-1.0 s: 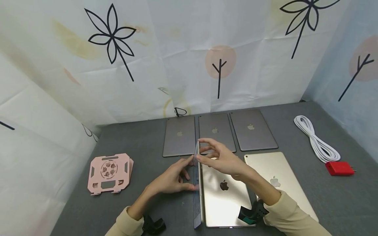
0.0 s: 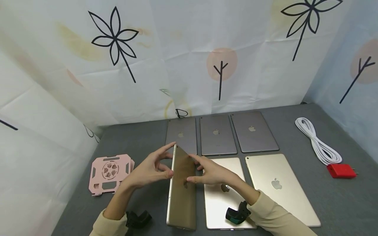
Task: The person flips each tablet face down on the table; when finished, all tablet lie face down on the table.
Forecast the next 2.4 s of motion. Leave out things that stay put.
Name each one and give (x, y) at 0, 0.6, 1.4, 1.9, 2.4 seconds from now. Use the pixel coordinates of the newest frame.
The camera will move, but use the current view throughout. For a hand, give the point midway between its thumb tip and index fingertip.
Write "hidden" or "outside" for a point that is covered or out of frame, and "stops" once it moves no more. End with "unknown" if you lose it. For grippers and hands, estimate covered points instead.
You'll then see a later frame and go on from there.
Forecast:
left hand: (174, 157) (166, 162) (162, 170) (165, 172) (166, 172)

